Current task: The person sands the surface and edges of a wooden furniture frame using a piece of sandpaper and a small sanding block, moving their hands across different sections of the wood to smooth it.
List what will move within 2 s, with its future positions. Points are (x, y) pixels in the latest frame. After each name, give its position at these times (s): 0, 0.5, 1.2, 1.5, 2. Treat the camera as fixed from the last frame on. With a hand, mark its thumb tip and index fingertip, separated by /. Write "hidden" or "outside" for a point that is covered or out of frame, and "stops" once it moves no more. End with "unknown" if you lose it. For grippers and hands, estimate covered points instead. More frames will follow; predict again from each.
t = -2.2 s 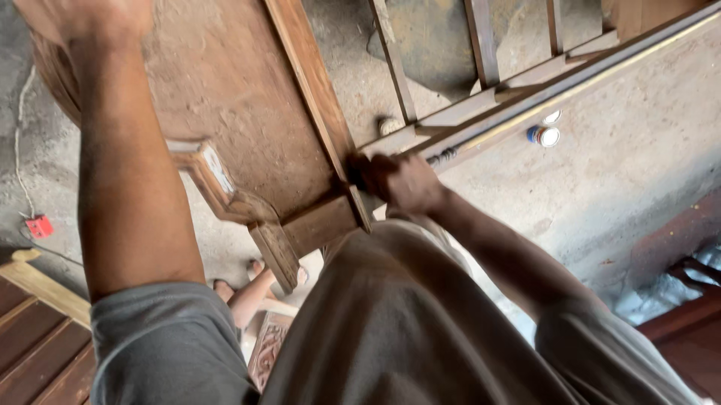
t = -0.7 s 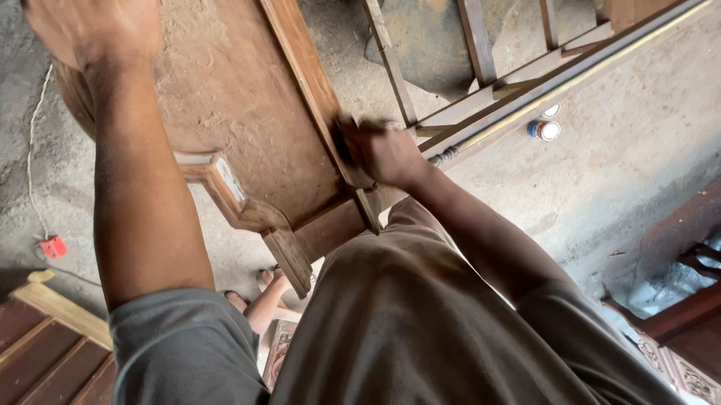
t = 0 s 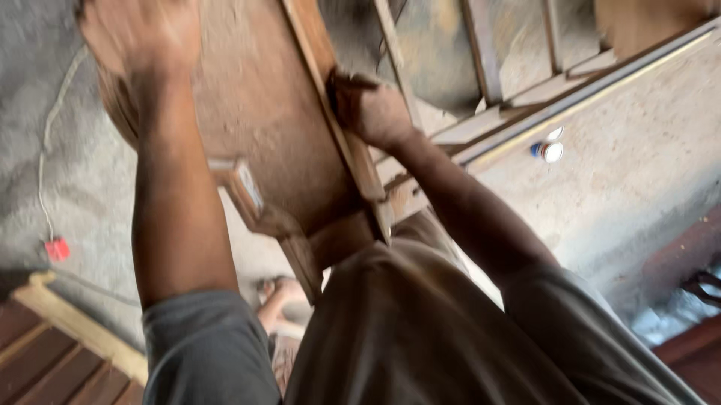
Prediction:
folded piece of sandpaper: (339, 90) (316, 47) (306, 46) (299, 32) (303, 24)
left hand: outside/(141, 2) outside/(163, 20) outside (172, 2)/outside (165, 0)/outside
right hand: (342, 101)/(338, 89) (318, 55)/(309, 38) (307, 42)/(301, 33) outside/(289, 1) outside

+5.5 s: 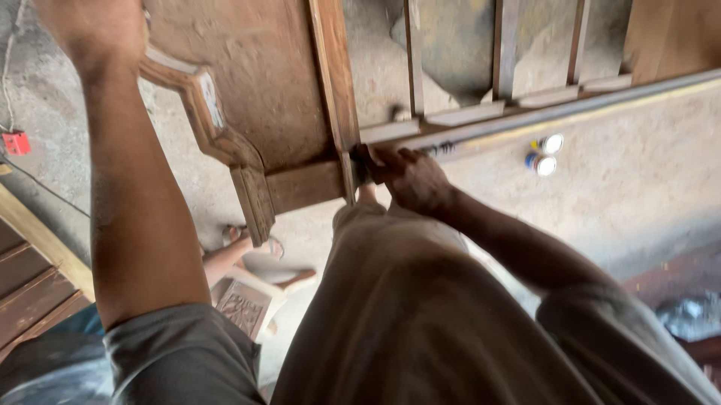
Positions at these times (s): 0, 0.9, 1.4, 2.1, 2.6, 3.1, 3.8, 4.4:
folded piece of sandpaper: (362, 163) (363, 151) (346, 50) (324, 12) (351, 114) (378, 121) outside outside
dark metal scraper tool: hidden hidden hidden outside hidden hidden (226, 71) (393, 125)
right hand: (366, 183)/(348, 135) (373, 146)/(352, 127) (368, 83)/(345, 64) (343, 38)/(341, 24) (368, 99)/(343, 73) (366, 115)/(333, 102) (315, 79)/outside (399, 158)/(375, 122)

